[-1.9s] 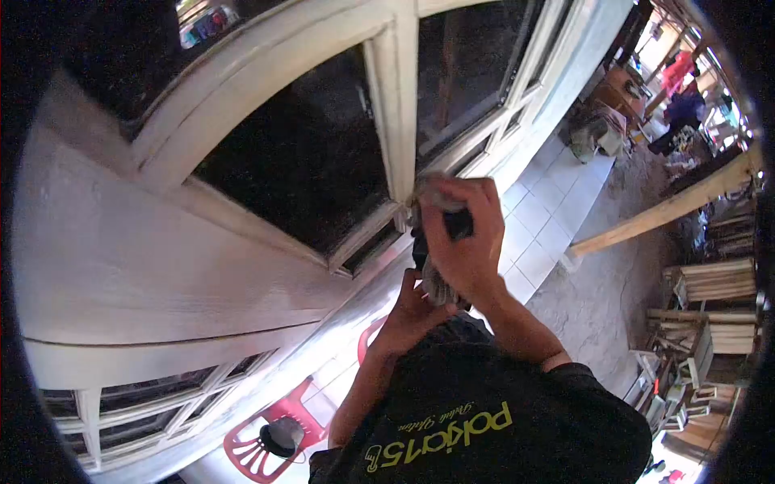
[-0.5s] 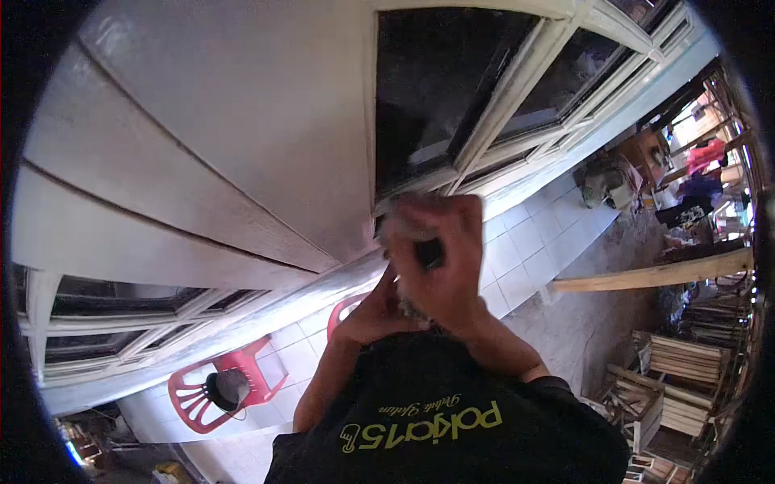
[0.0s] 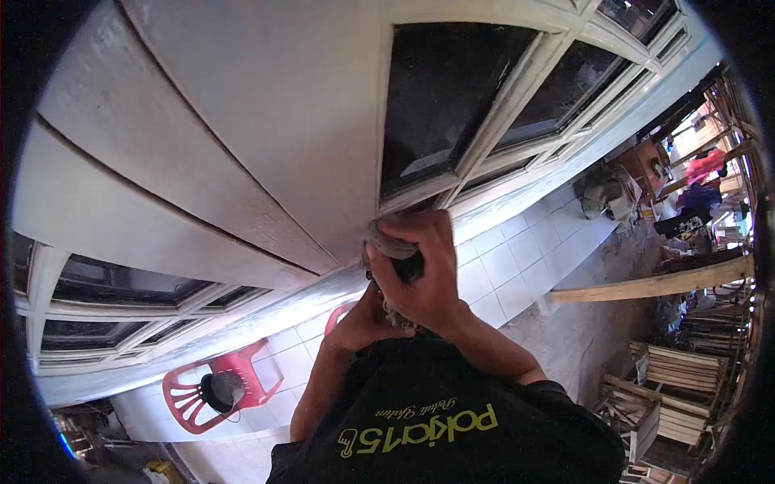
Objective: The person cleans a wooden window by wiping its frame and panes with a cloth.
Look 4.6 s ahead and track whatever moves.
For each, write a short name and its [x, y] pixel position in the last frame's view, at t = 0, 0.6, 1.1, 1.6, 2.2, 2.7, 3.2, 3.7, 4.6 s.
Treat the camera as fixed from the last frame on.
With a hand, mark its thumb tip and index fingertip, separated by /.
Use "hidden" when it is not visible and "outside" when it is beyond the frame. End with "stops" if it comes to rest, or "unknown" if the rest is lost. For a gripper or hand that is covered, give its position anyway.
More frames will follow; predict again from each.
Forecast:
grey and black cloth: [395, 260] [359, 278] [360, 293] [355, 311] [382, 317] [408, 304] [387, 320] [382, 329] [397, 330]
left hand: [413, 335]/[397, 273] [387, 335]/[366, 278] [376, 338]/[335, 287] [383, 371]/[336, 303] [392, 361]/[365, 314] [341, 392]/[332, 349] [352, 389]/[351, 344] unknown
right hand: [375, 251]/[386, 228] [343, 282]/[344, 261] [345, 297]/[353, 277] [357, 311]/[374, 268] [386, 321]/[409, 277] [426, 285]/[449, 240] [396, 298]/[415, 252] [392, 306]/[402, 264] [406, 310]/[419, 272]

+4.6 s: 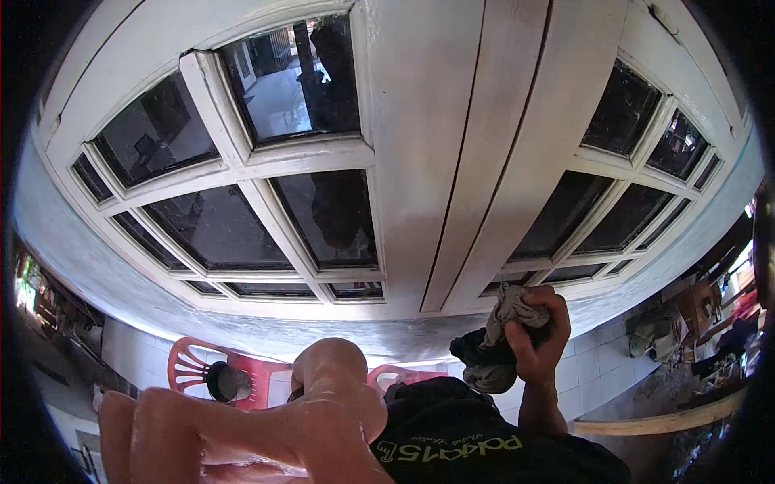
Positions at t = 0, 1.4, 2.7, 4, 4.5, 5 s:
grey and black cloth: [499, 339] [532, 299] [545, 306] [744, 188] [712, 155] [713, 171]
left hand: outside [204, 296]/[175, 287] [226, 273]/[199, 260] [613, 341]/[631, 256] [672, 267]/[666, 209] [669, 278]/[672, 220]
right hand: [509, 327]/[527, 301] [526, 283]/[545, 253] [532, 301]/[550, 270] unknown

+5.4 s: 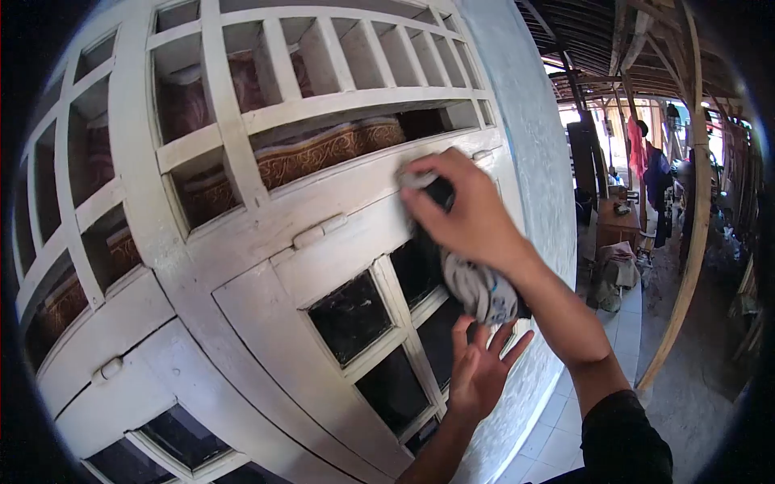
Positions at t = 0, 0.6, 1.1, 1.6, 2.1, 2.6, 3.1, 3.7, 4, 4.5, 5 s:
grey and black cloth: [460, 257] [454, 261] [472, 268] [488, 242] [482, 244] [484, 238] [455, 264] [492, 249] [497, 259] [488, 259] [420, 278]
left hand: [469, 350]/[477, 308] [445, 350]/[474, 313] [502, 332]/[448, 308] [508, 306]/[512, 289] [483, 316]/[500, 302] [491, 313]/[496, 286] [480, 338]/[477, 304] [505, 314]/[504, 286] [519, 322]/[512, 291] [486, 337]/[499, 309] [490, 379]/[458, 301]
right hand: [414, 196]/[417, 173] [409, 199]/[407, 177] [431, 208]/[426, 188] [446, 175]/[452, 157] [446, 173]/[445, 156] [453, 163]/[456, 148] [406, 192]/[402, 170] [464, 179]/[462, 164] [462, 198]/[463, 182] [446, 187]/[450, 172] [353, 211]/[340, 191]

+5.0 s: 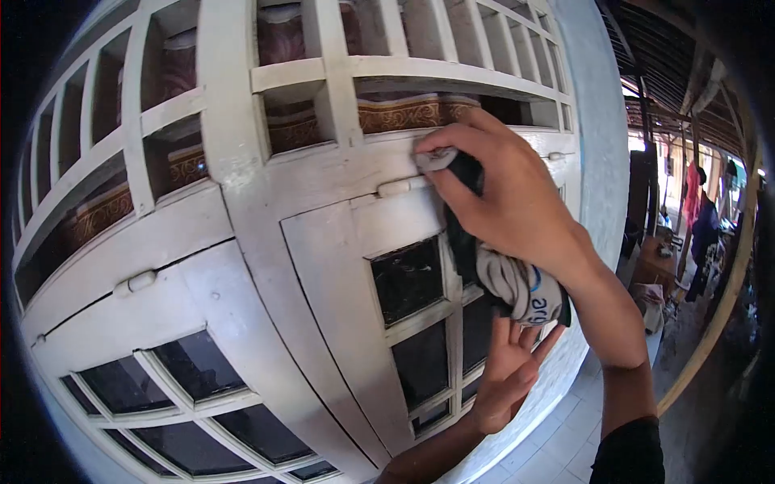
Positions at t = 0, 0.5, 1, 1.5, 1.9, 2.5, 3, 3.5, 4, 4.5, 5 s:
grey and black cloth: [494, 254] [467, 352] [525, 245] [452, 314] [426, 283] [447, 274] [487, 270] [430, 296] [404, 287] [384, 310] [355, 324]
left hand: [533, 369]/[515, 288] [484, 424]/[441, 303] [564, 350]/[542, 285] [496, 405]/[468, 290] [487, 387]/[467, 300] [492, 388]/[484, 287] [519, 377]/[507, 306] [501, 405]/[465, 332] [490, 404]/[450, 321] [495, 412]/[460, 339] [458, 386]/[444, 349]
right hand: [446, 173]/[437, 152] [295, 243]/[293, 227] [490, 173]/[483, 156] [319, 220]/[324, 206] [366, 201]/[354, 174] [374, 185]/[360, 160] [461, 195]/[460, 165] [400, 254]/[394, 219] [374, 253]/[364, 225] [359, 302]/[337, 277] [322, 315]/[297, 290]

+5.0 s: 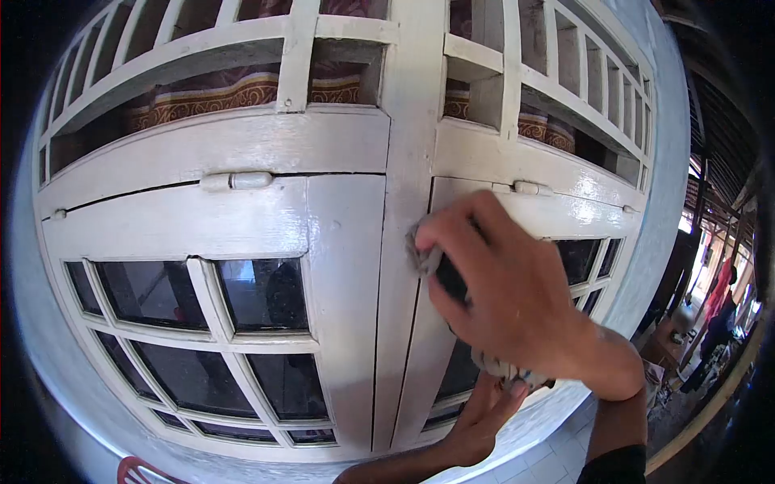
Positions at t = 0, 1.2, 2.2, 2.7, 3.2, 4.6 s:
grey and black cloth: [458, 296] [540, 390] [541, 417] [544, 414] [574, 366] [566, 303]
left hand: [522, 378]/[506, 346] [459, 482]/[462, 437] [517, 472]/[525, 432] [511, 473]/[522, 443] [526, 444]/[530, 419] [566, 396]/[553, 345]
right hand: [446, 277]/[441, 245] [574, 368]/[565, 334] [576, 381]/[557, 372] [583, 372]/[563, 366] [597, 323]/[604, 308] [565, 234]/[572, 210]

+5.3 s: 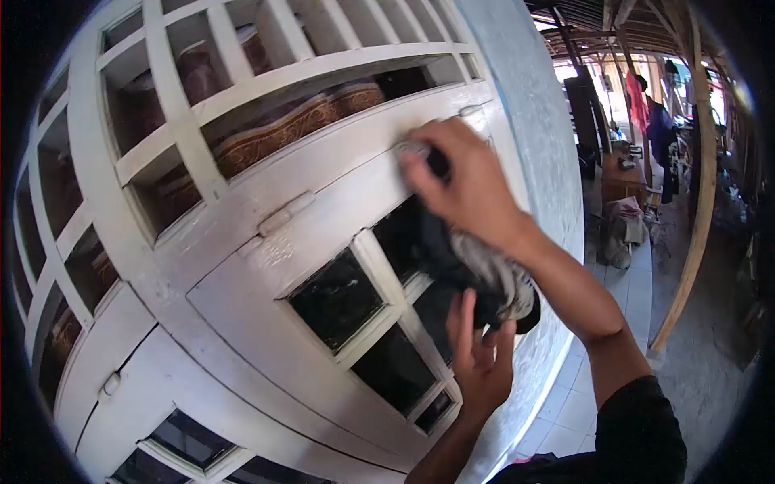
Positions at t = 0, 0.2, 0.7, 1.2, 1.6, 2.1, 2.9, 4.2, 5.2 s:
grey and black cloth: [466, 252] [463, 253] [470, 256] [490, 245] [479, 236] [440, 231] [436, 269] [491, 267] [520, 220]
left hand: [510, 327]/[457, 293] [518, 324]/[425, 292] [524, 328]/[484, 277] [535, 309]/[494, 254] [523, 307]/[482, 256] [500, 306]/[454, 250] [513, 333]/[456, 282] [532, 325]/[518, 303] [557, 272]/[522, 234]
right hand: [416, 159]/[416, 141] [397, 173]/[397, 151] [399, 185]/[400, 158] [417, 170]/[418, 141] [423, 158]/[419, 132] [368, 147]/[363, 117] [353, 194]/[331, 173] [425, 182]/[424, 145] [469, 138]/[472, 124]

